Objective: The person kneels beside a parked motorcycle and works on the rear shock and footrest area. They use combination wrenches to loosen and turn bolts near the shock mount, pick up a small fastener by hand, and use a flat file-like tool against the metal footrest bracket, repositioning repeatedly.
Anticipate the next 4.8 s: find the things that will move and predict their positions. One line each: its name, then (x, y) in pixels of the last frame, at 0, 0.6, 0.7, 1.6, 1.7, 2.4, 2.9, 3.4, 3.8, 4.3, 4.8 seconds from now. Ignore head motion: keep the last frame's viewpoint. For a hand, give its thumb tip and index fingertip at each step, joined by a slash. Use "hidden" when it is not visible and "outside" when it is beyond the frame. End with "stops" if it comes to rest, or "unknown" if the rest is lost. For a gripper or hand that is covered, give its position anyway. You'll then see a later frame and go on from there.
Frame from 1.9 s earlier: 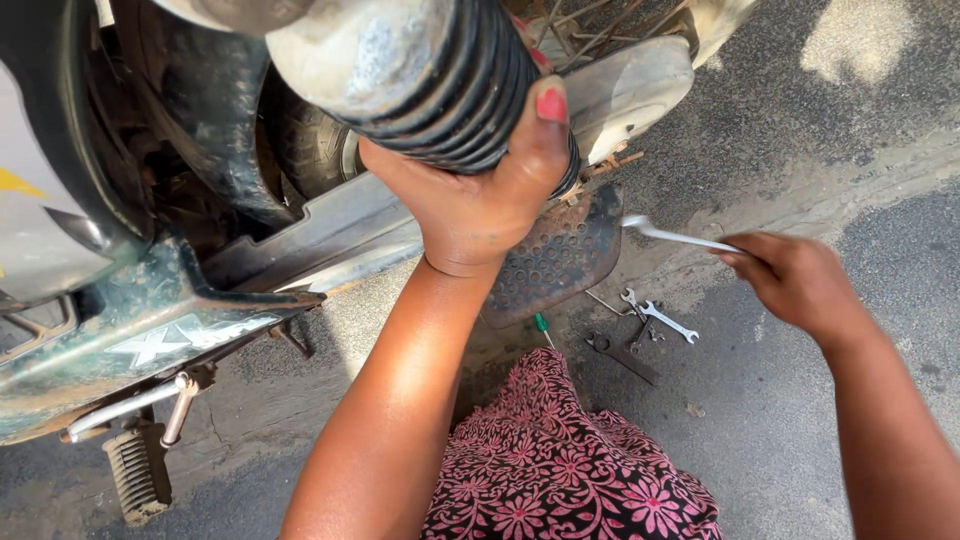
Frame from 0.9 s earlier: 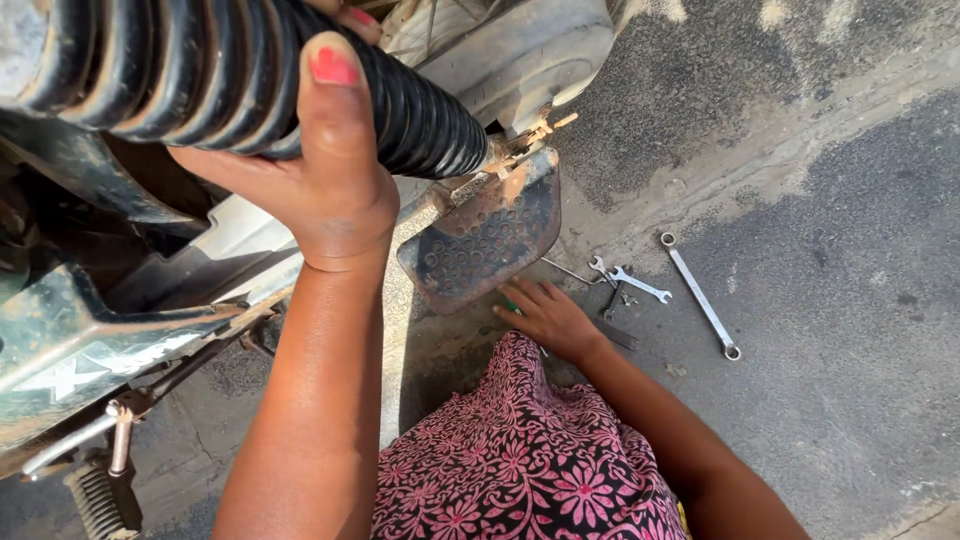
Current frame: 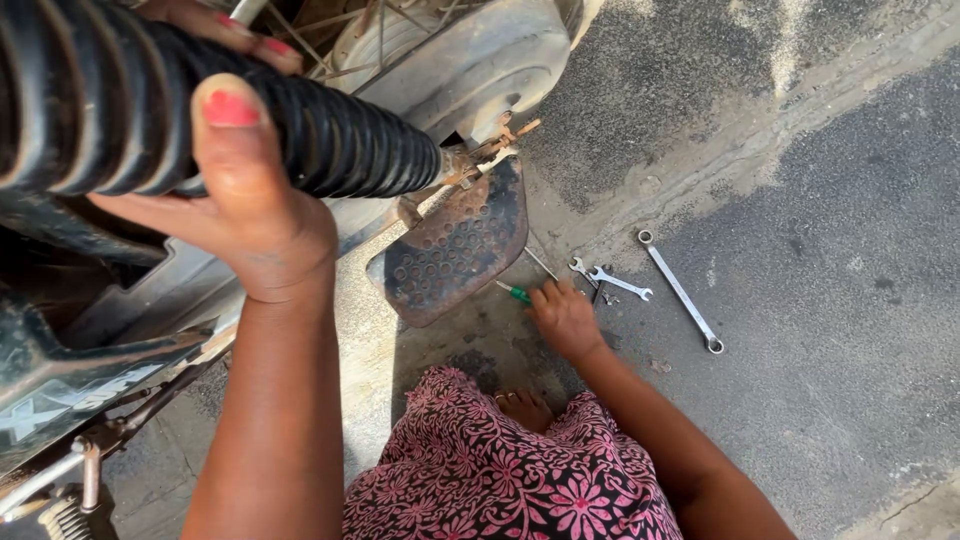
green-handled screwdriver: (519, 294) (502, 308) stops
small dark open-end wrench: (597, 288) (597, 288) (597, 288) (588, 175) (565, 135) (542, 96) (592, 69) (549, 89) (539, 71) (563, 83) (631, 249)
left hand: (231, 87)/(110, 37) (275, 100)/(166, 49) (280, 105)/(176, 54) (239, 95)/(94, 16) (240, 99)/(81, 17) (232, 97)/(117, 16) (229, 104)/(110, 9) (235, 106)/(132, 15) (227, 100)/(115, 11) (239, 83)/(130, 2) (265, 77)/(174, 5)
right hand: (530, 312)/(538, 299) (628, 287)/(632, 280) (608, 287)/(622, 287) (589, 188)/(583, 179) (576, 144)/(570, 135) (563, 102)/(551, 97) (592, 105)/(590, 99) (560, 107)/(555, 104) (552, 92)/(549, 91) (576, 110)/(574, 109) (626, 274)/(645, 276)

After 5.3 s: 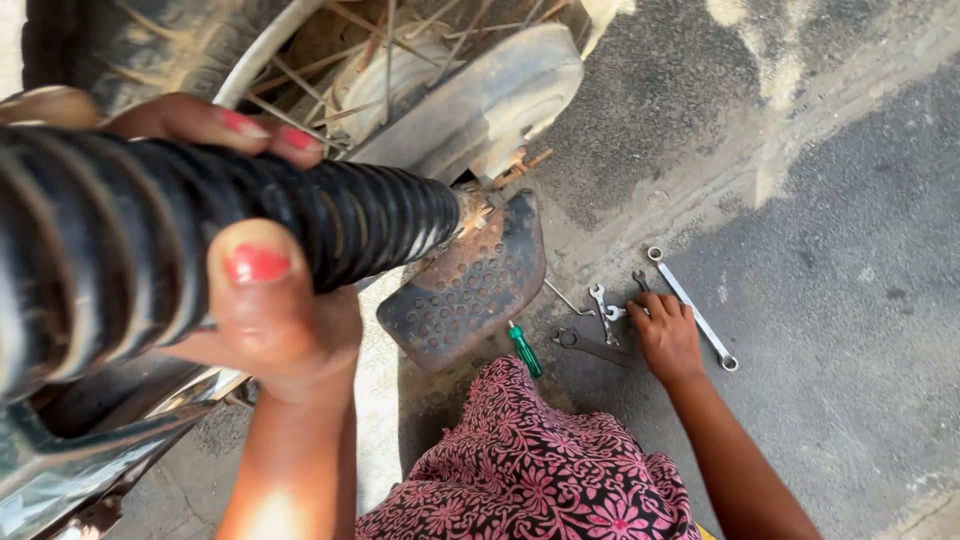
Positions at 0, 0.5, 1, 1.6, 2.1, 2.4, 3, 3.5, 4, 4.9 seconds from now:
silver open-end wrench: (626, 312) (586, 251) (524, 134) (515, 136) (614, 265) (621, 290) stops
thin bent metal rod: (566, 299) (566, 299) (566, 299) (566, 299) (566, 299) (550, 272) (566, 262) (596, 295) stops
flat dark rusty spanner: (595, 348) (595, 348) (595, 348) (595, 348) (595, 348) (595, 348) (595, 348) (584, 369) (545, 163) (519, 140)
left hand: (301, 242)/(255, 196) (249, 270)/(204, 217) (231, 276)/(189, 219) (232, 294)/(193, 231) (209, 288)/(177, 221) (134, 252)/(77, 113) (113, 277)/(61, 106) (275, 253)/(133, 151) (270, 245)/(115, 143) (238, 238)/(109, 134)
right hand: (643, 319)/(634, 298) (611, 248)/(607, 245) (554, 135)/(551, 128) (564, 140)/(560, 136) (606, 274)/(608, 269) (554, 275)/(560, 269) (588, 265)/(592, 259) (596, 364)/(598, 355) (588, 157)/(581, 145) (559, 135)/(560, 125)

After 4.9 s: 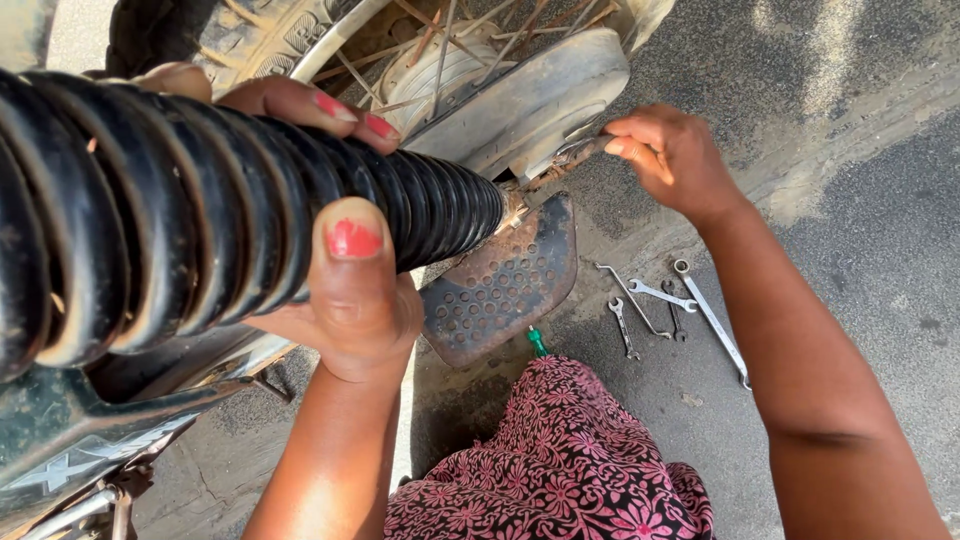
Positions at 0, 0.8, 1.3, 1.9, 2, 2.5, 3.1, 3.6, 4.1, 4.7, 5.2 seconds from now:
flat dark rusty spanner: (597, 144) (653, 127) (687, 195) (650, 230) (648, 252) (635, 141) (614, 129) (607, 118) (590, 158) (593, 141) (581, 135)
left hand: (355, 217)/(219, 106) (379, 229)/(227, 117) (541, 322)/(411, 282) (578, 248)/(572, 256) (582, 253)/(570, 258) (402, 309)/(182, 264) (382, 209)/(268, 103) (358, 202)/(249, 98) (349, 220)/(248, 116) (363, 218)/(252, 104) (366, 219)/(251, 109)
right hand: (605, 143)/(607, 133) (676, 118)/(675, 119) (672, 192)/(673, 186) (622, 259)/(666, 223) (612, 276)/(638, 219) (632, 149)/(638, 135) (618, 138)/(622, 126) (612, 133)/(622, 115) (593, 174)/(592, 175) (606, 149)/(618, 135) (614, 102)/(618, 109)

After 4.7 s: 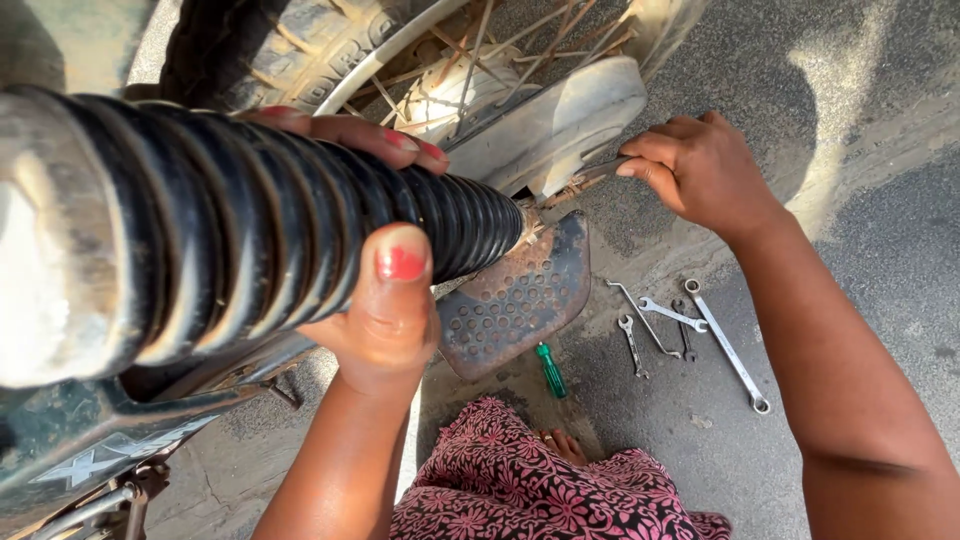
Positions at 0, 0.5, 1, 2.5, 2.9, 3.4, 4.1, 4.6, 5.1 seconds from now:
flat dark rusty spanner: (610, 166) (606, 158) (599, 147) hidden (579, 205) (611, 200) (633, 195) (628, 196) (627, 201)
left hand: (411, 240)/(304, 129) (408, 240)/(302, 134) (419, 241)/(309, 133) (440, 248)/(310, 137) (419, 240)/(316, 151) (437, 247)/(312, 138) (434, 243)/(304, 122) (457, 231)/(337, 115) (459, 232)/(328, 113)
right hand: (619, 172)/(630, 159) (631, 130)/(635, 137) (619, 145)/(634, 110) (584, 152)/(580, 103) (577, 193)/(587, 175) (636, 177)/(626, 162) (685, 152)/(672, 124) (675, 166)/(653, 127) (670, 171)/(647, 140)

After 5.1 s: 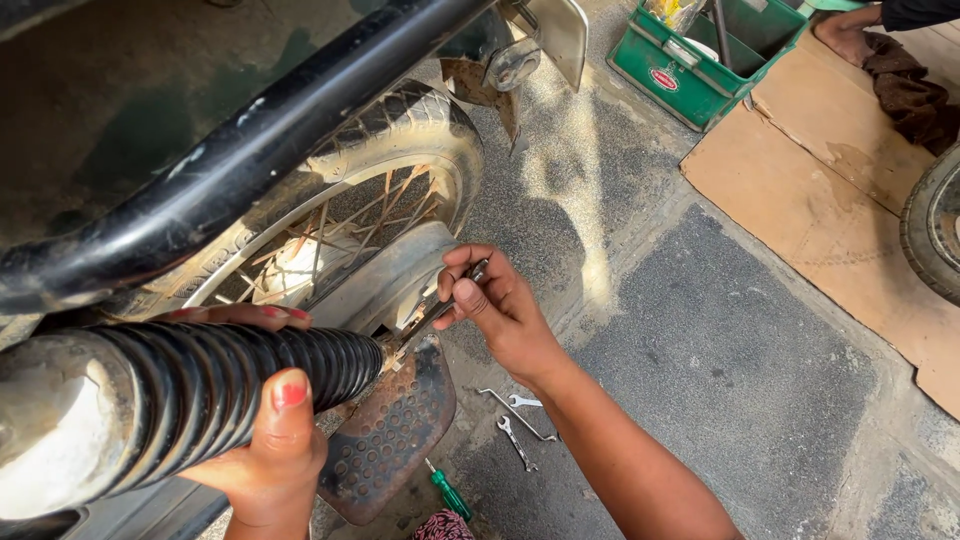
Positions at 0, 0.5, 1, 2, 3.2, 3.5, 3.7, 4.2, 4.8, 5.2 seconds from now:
flat dark rusty spanner: (441, 307) (443, 311) (444, 311) (444, 315) (470, 268) (471, 263) (472, 261) (470, 255) (401, 290) (416, 277)
left hand: (294, 370)/(192, 318) (289, 368)/(187, 318) (291, 363)/(184, 314) (286, 363)/(178, 314) (308, 348)/(209, 301) (308, 355)/(216, 302) (308, 357)/(218, 302) (303, 350)/(203, 301) (301, 359)/(189, 305) (299, 361)/(194, 306)
right hand: (457, 283)/(444, 263) (460, 287)/(446, 268) (460, 289)/(446, 270) (471, 296)/(455, 276) (495, 238)/(494, 232) (488, 231)/(487, 231) (496, 225)/(491, 226) (494, 217)/(487, 221) (384, 282)/(396, 278) (408, 268)/(416, 258)

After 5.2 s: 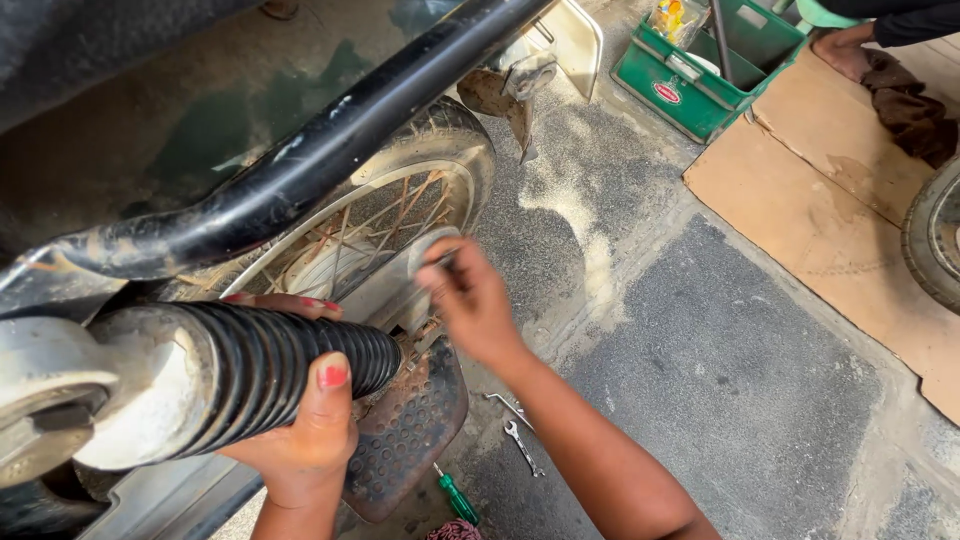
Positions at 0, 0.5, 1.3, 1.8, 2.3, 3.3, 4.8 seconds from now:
flat dark rusty spanner: (432, 280) (476, 276) (427, 296) (424, 298) (420, 298) (415, 299) (425, 300)
right hand: (425, 272)/(433, 262) (514, 234)/(503, 231) (406, 287)/(415, 271) (405, 292)/(413, 276) (402, 294)/(411, 278) (396, 305)/(405, 287) (409, 300)/(415, 285)

